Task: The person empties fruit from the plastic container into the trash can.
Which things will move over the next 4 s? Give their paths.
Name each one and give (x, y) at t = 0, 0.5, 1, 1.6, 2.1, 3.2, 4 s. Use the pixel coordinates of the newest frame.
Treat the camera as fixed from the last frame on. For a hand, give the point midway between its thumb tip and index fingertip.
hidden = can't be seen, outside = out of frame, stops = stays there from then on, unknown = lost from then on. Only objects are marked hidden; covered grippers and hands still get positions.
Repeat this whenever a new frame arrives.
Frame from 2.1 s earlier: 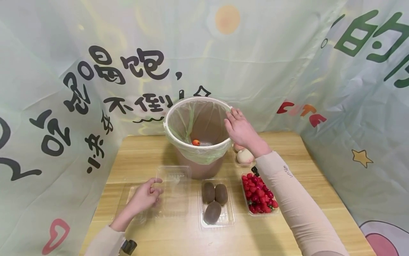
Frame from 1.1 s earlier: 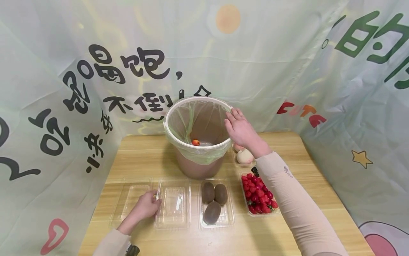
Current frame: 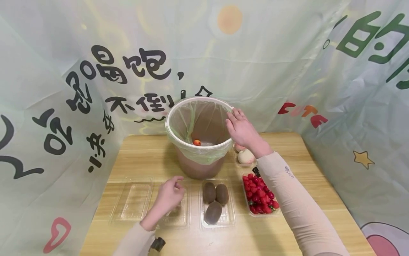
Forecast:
clear plastic kiwi tray: (218, 204) (218, 204) (218, 204) (219, 204) (219, 205) (217, 199) (214, 188)
brown kiwi: (209, 193) (209, 193) (209, 192) (211, 193) (211, 193) (207, 185) (203, 173)
brown kiwi: (222, 194) (222, 194) (222, 194) (224, 195) (224, 196) (223, 188) (221, 176)
brown kiwi: (213, 213) (213, 213) (213, 213) (214, 214) (215, 215) (211, 210) (206, 201)
left hand: (186, 186) (202, 188) (206, 197) (209, 199) (207, 202) (204, 192) (198, 178)

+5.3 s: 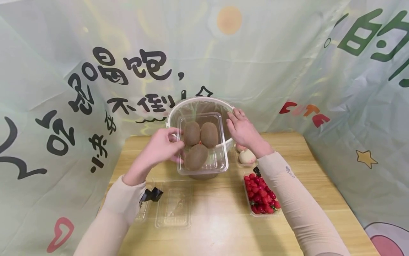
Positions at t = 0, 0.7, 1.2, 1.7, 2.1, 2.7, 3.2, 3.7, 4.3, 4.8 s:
clear plastic kiwi tray: (203, 144) (199, 127) (197, 117) (194, 110) (193, 107) (192, 106) (191, 105) (191, 105) (192, 108) (196, 112)
brown kiwi: (191, 133) (186, 116) (185, 105) (184, 101) (185, 102) hidden hidden hidden hidden hidden
brown kiwi: (210, 134) (202, 117) (201, 105) (199, 102) (200, 103) hidden hidden hidden hidden hidden
brown kiwi: (196, 157) (192, 137) (192, 124) (190, 121) (191, 121) hidden hidden hidden hidden hidden
left hand: (187, 139) (183, 123) (182, 110) (180, 104) (180, 102) (177, 101) (175, 101) (176, 100) (179, 103) (180, 109)

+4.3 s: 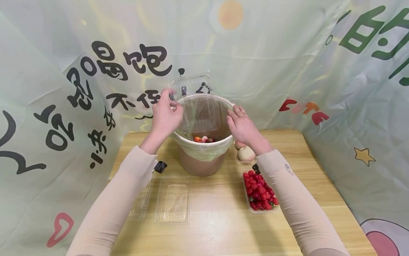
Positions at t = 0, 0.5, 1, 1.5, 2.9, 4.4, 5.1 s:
clear plastic kiwi tray: (193, 105) (197, 109) (199, 118) (201, 135) (210, 188) (219, 205) (219, 204)
left hand: (180, 99) (180, 105) (180, 114) (185, 130) (197, 180) (209, 193) (197, 185)

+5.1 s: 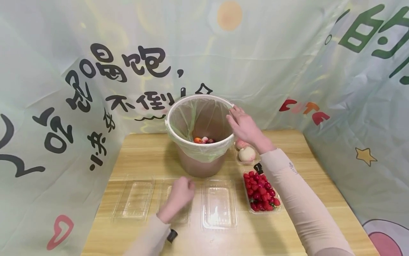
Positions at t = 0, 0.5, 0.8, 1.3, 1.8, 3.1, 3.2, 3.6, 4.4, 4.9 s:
clear plastic peach tray: (245, 153) (245, 153) (245, 153) (245, 153) (245, 151) (246, 149) (247, 148) (248, 142) (253, 127) (257, 118)
pink peach: (242, 144) (242, 144) (242, 144) (242, 144) (243, 141) (243, 140) (243, 138) (245, 132) (250, 116) (253, 107)
pale cream peach: (247, 154) (247, 154) (247, 154) (247, 154) (246, 154) (248, 152) (248, 151) (250, 145) (255, 129) (260, 121)
left hand: (196, 186) (160, 115) (171, 104) (180, 107) stops
right hand: (234, 111) (253, 114) (262, 121) (263, 140) (263, 149) (260, 151) (261, 150) (263, 143) (269, 128) (274, 119)

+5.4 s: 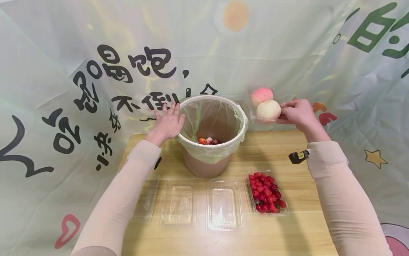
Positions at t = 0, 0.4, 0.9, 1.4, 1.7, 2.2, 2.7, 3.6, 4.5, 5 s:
clear plastic peach tray: (265, 107) (258, 100) (239, 96) (229, 92) (227, 91) (223, 92) (220, 90) (222, 91) (223, 89) (226, 85)
pink peach: (262, 96) (252, 90) (235, 85) (227, 83) (223, 84) (218, 83) (215, 84) hidden hidden hidden
pale cream peach: (268, 111) (259, 106) (240, 103) (232, 104) (229, 104) (227, 103) (226, 102) (224, 104) (223, 104) (217, 139)
right hand: (283, 108) (273, 102) (257, 99) (250, 97) (247, 95) (245, 93) (244, 90) (246, 91) (247, 90) (250, 87)

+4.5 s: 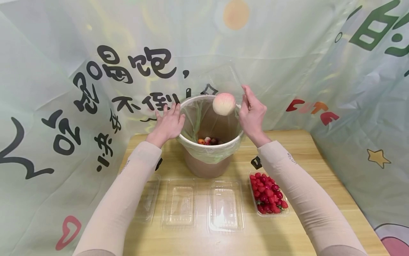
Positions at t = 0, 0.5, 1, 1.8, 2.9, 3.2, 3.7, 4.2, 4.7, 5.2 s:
clear plastic peach tray: (224, 89) (227, 85) (231, 85) (257, 96) (265, 110) (265, 115) (259, 133) (254, 150) (252, 155) (252, 157)
pale cream peach: (224, 104) (218, 140) stops
right hand: (248, 89) (251, 87) (254, 88) (277, 94) (287, 111) (285, 119) (279, 134) (273, 149) (272, 155) (272, 157)

